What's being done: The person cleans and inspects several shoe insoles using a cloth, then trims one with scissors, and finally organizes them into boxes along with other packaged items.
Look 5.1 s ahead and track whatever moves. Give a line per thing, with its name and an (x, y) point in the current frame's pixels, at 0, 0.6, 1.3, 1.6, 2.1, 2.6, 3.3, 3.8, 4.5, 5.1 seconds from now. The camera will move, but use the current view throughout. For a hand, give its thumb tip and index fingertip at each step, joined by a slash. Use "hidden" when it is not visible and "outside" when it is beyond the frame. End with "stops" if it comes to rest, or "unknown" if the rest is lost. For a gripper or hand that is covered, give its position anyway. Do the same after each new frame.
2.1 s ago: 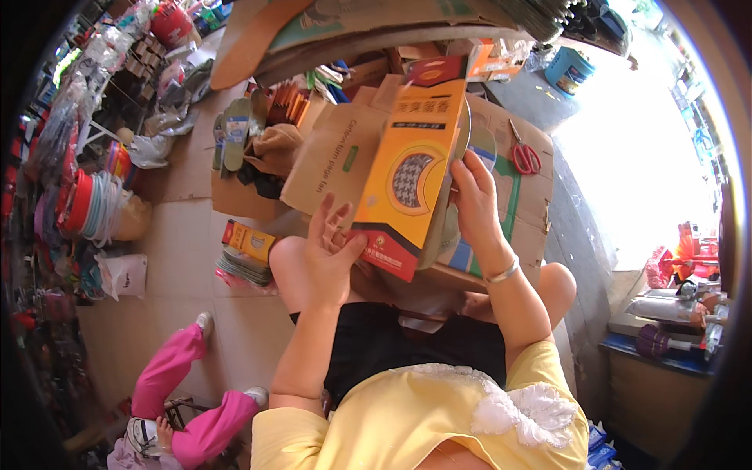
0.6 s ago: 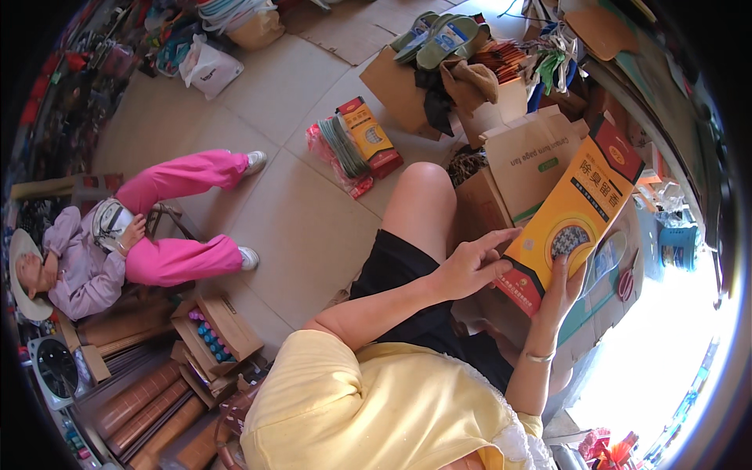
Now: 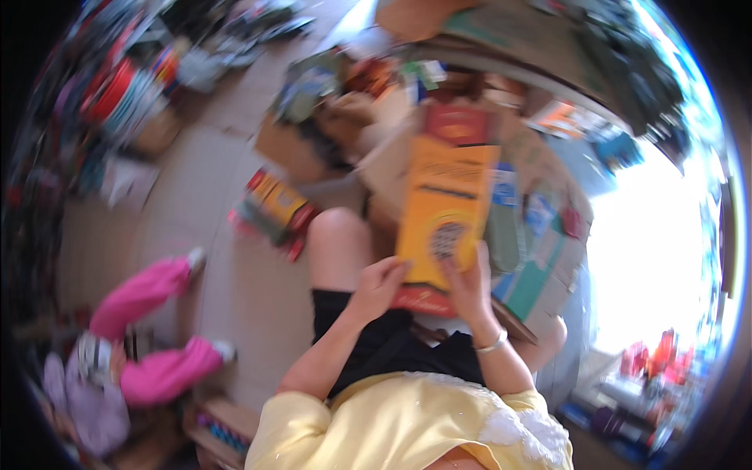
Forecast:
orange and red insole package: (447, 211) (418, 258) (403, 226) (429, 167) (465, 168) (482, 172) (480, 173) (460, 163) (452, 204) (385, 210)
bundle of orange insole packages: (280, 202) (280, 202) (280, 202) (280, 202) (280, 202) (296, 185) (310, 202) (275, 227) (382, 260) (333, 329)
left hand: (423, 262)/(426, 262) (349, 168)/(359, 176) (369, 210)/(373, 203) (396, 263)/(404, 262) (312, 198)/(313, 196) (322, 186)/(292, 191) (302, 210)/(292, 207) (248, 265)/(261, 235) (331, 285)/(349, 243) (327, 233)/(339, 221)
right hand: (464, 256)/(476, 239) (420, 307)/(433, 292) (419, 278)/(429, 262) (429, 216)/(436, 199) (467, 199)/(480, 185) (471, 205)/(486, 195) (467, 205)/(485, 194) (460, 198)/(471, 182) (460, 230)/(441, 211) (398, 241)/(388, 219)

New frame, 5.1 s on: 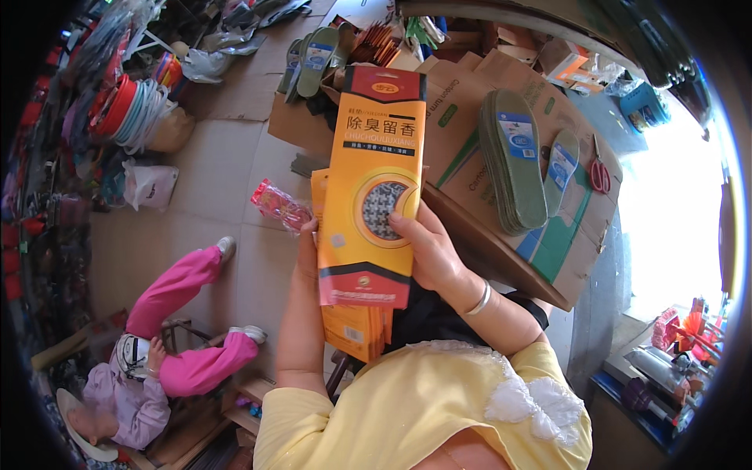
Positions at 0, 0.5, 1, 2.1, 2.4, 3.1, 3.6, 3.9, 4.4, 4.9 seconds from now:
orange and red insole package: (375, 186) (416, 177) (447, 171) (451, 121) (431, 106) (389, 149) (386, 150) (392, 163) (430, 157) (419, 150)
bundle of orange insole packages: (350, 311) (354, 260) (357, 260) (365, 262) (360, 261) (367, 268) (365, 264) (369, 268) (383, 261) (375, 263)
left hand: (327, 218)/(341, 204) (330, 244)/(317, 217) (349, 286)/(343, 267) (320, 222)/(308, 207) (314, 219)/(304, 207) (325, 205)/(312, 194) (326, 199)/(313, 187) (330, 205)/(317, 188) (339, 282)/(340, 267) (348, 283)/(347, 273)
right hand: (393, 215)/(381, 194) (435, 219)/(426, 196) (462, 201)/(456, 176) (452, 136)/(462, 123) (416, 133)/(433, 114) (396, 189)/(395, 154) (396, 186)/(387, 176) (407, 200)/(396, 188) (434, 198)/(427, 186) (436, 174)/(430, 166)

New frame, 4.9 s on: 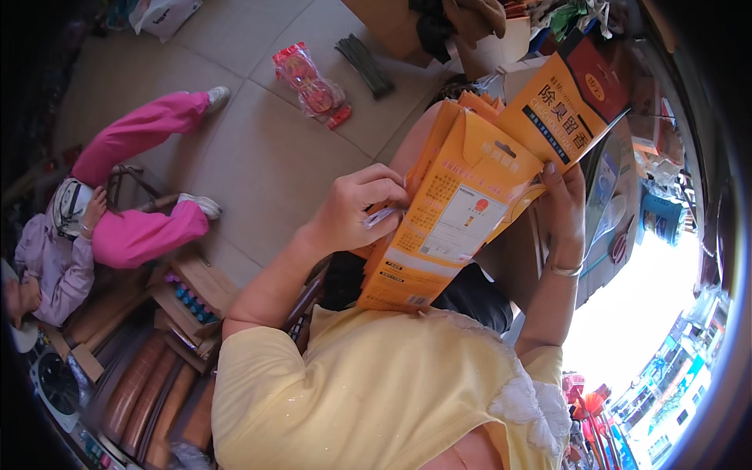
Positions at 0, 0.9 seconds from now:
orange and red insole package: (544, 129) (502, 117)
right hand: (548, 163)/(539, 148) (545, 114)/(531, 96)

